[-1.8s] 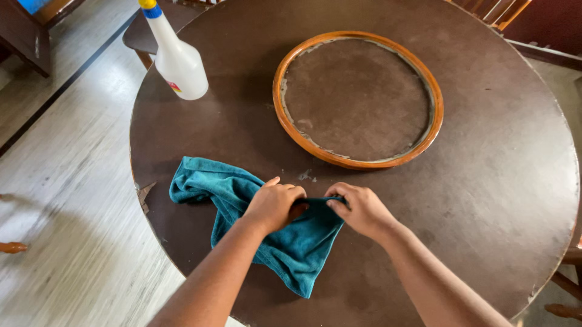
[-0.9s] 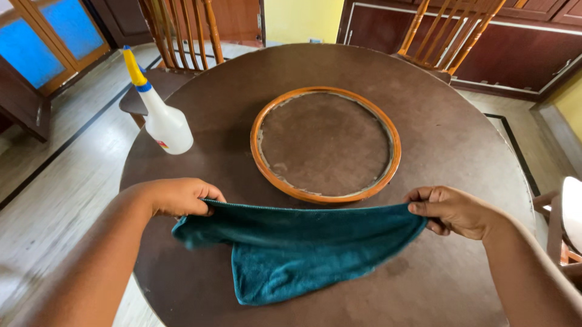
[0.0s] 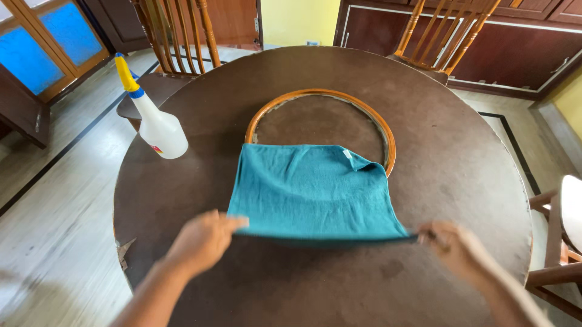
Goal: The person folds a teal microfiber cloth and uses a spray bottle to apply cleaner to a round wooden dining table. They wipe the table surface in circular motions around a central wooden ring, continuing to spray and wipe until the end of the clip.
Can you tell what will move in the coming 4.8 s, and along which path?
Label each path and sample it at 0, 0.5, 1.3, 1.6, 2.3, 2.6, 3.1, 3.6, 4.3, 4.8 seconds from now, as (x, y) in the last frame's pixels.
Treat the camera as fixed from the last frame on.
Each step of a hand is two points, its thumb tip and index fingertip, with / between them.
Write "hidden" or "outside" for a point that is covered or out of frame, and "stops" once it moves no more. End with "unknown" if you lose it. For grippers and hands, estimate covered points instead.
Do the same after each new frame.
teal microfiber cloth: (314, 193) (312, 249) (313, 274) (318, 276) (337, 297) (346, 302) (330, 288) (341, 310) (431, 263) (405, 221)
left hand: (227, 233)/(244, 221) (224, 322)/(237, 320) (278, 308)/(258, 274) (283, 314)/(262, 281) outside/(277, 312) (285, 282)/(271, 261) (253, 229)/(246, 222) (348, 229)/(344, 215) (392, 213)/(403, 203) (371, 197)/(382, 191)
right hand: (425, 237)/(418, 230) outside/(408, 326) (352, 316)/(362, 280) (364, 326)/(372, 289) outside/(390, 300) (399, 263)/(399, 236) (379, 227)/(379, 223) (348, 229)/(334, 221) (549, 276)/(525, 254) (479, 226)/(471, 220)

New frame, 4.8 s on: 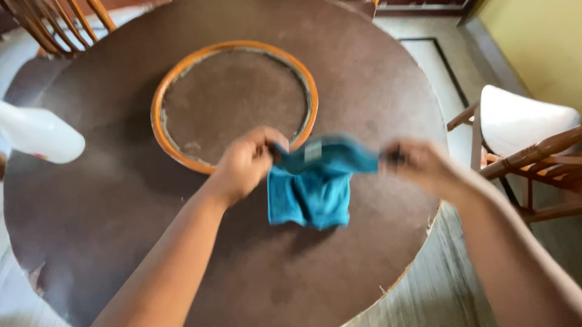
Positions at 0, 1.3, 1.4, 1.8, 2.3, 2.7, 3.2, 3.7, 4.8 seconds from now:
teal microfiber cloth: (314, 177) (325, 231) (318, 229) (318, 228) (324, 215) (320, 214) (312, 217) stops
white spray bottle with yellow and blue nozzle: (32, 132) (32, 132) (32, 132) (32, 132) (32, 132) (32, 132) (32, 132) (18, 118) (100, 153)
left hand: (275, 161)/(285, 152) (292, 213)/(288, 206) (287, 219)/(271, 208) (286, 225)/(274, 213) (291, 246)/(279, 227) (206, 224)/(193, 210) (22, 127)/outside outside (91, 145)/(86, 130)
right hand: (384, 168)/(378, 163) (372, 210)/(372, 211) (375, 211)/(386, 202) (325, 248)/(314, 223) (320, 235)/(312, 209) (316, 234)/(311, 209) (306, 237)/(308, 211) stops

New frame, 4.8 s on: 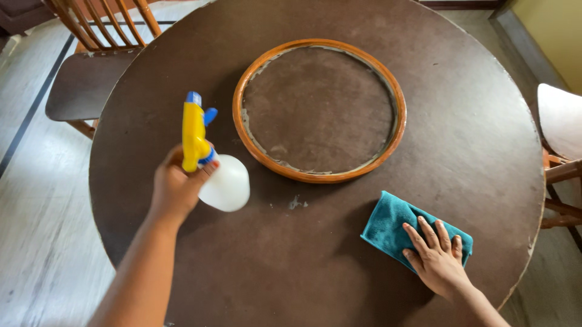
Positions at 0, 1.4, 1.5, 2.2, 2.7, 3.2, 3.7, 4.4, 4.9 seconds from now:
teal microfiber cloth: (414, 232) (412, 238) (414, 235) (417, 250) (426, 243) (422, 244) (423, 245) (428, 242) (431, 235)
white spray bottle with yellow and blue nozzle: (216, 171) (308, 288) (310, 294) (310, 294) (310, 294) (310, 294) (323, 298) outside outside
left hand: (216, 163)/(206, 146) (314, 311)/(304, 233) (309, 320)/(288, 241) outside/(320, 239) outside/(320, 294) outside/(237, 264) (351, 303)/(319, 236) (336, 301)/(336, 279) (349, 298)/(349, 282)
right hand: (405, 253)/(405, 224) (398, 257)/(407, 228) (399, 257)/(408, 228) (402, 267)/(401, 233) (409, 260)/(407, 226) (407, 262)/(405, 229) (410, 265)/(405, 231) (414, 261)/(410, 228) (419, 261)/(413, 225)

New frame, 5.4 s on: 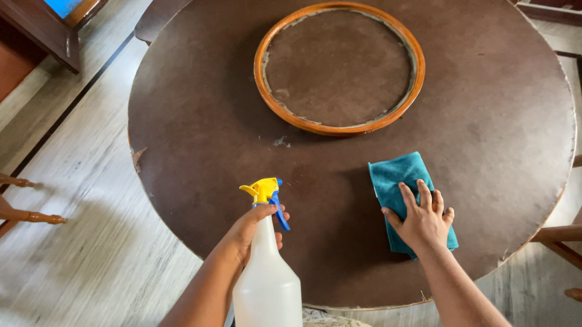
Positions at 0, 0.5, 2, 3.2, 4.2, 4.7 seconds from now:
teal microfiber cloth: (411, 202) (417, 207) (334, 188) (406, 185) (312, 187) (333, 178)
white spray bottle with yellow and blue nozzle: (266, 271) (238, 236) (229, 179) (245, 175) stops
left hand: (273, 207)/(281, 208) (232, 193)/(233, 159) (238, 168)/(205, 130) (253, 166)/(223, 126) (256, 165)/(229, 124) (255, 163)/(228, 124)
right hand: (384, 212)/(403, 185) (388, 212)/(403, 184) (317, 195)/(318, 172) (385, 171)/(406, 154) (284, 199)/(283, 173) (317, 184)/(315, 165)

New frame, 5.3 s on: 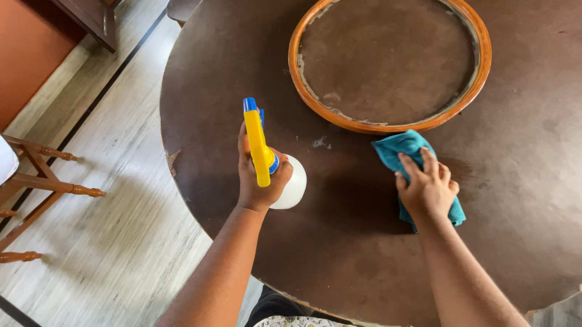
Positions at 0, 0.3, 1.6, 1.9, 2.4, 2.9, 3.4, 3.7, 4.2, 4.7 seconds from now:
teal microfiber cloth: (418, 177) (466, 173) (358, 218) (347, 225) (456, 240) (475, 257) (406, 259) (352, 257) (335, 251) (403, 215)
white spray bottle with yellow and blue nozzle: (277, 172) (277, 171) (273, 205) (257, 227) (238, 238) (221, 248) (242, 233) (242, 225) (243, 217) (248, 219)
left hand: (284, 161)/(251, 120) (284, 160)/(250, 121) (282, 199)/(255, 145) (269, 222)/(261, 164) (273, 245)/(294, 202) (268, 279)/(289, 264) (260, 219)/(260, 175) (253, 208)/(240, 164) (254, 206)/(238, 157) (260, 207)/(247, 161)
right hand: (398, 176)/(402, 155) (445, 172)/(456, 150) (338, 234)/(353, 202) (317, 236)/(323, 207) (426, 241)/(443, 217) (444, 263)/(480, 231) (382, 265)/(399, 236) (331, 269)/(337, 239) (327, 265)/(318, 240) (388, 223)/(392, 199)

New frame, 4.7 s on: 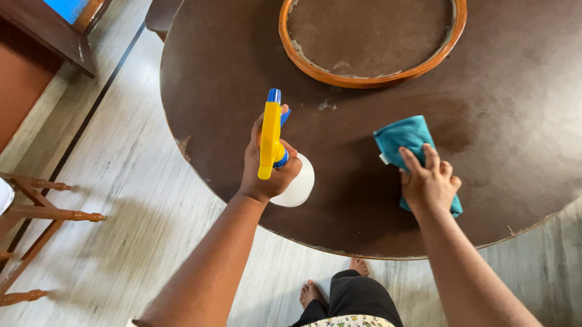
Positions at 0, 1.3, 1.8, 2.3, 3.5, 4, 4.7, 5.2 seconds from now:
teal microfiber cloth: (416, 162) (444, 197) (376, 208) (361, 207) (493, 186) (518, 164) (436, 184) (348, 204)
white spray bottle with yellow and blue nozzle: (285, 168) (288, 172) (286, 174) (287, 175) (299, 180) (299, 180) (295, 178) (286, 166)
left hand: (294, 156)/(280, 111) (296, 164)/(275, 117) (295, 166)/(269, 117) (297, 167)/(277, 125) (304, 173)/(301, 167) (300, 173)/(298, 172) (296, 167)/(287, 153) (295, 160)/(262, 122)
right hand: (403, 172)/(404, 149) (422, 215)/(437, 183) (355, 227)/(363, 195) (352, 235)/(351, 207) (489, 213)/(495, 183) (506, 173)/(527, 139) (421, 205)/(427, 169) (340, 230)/(328, 200)

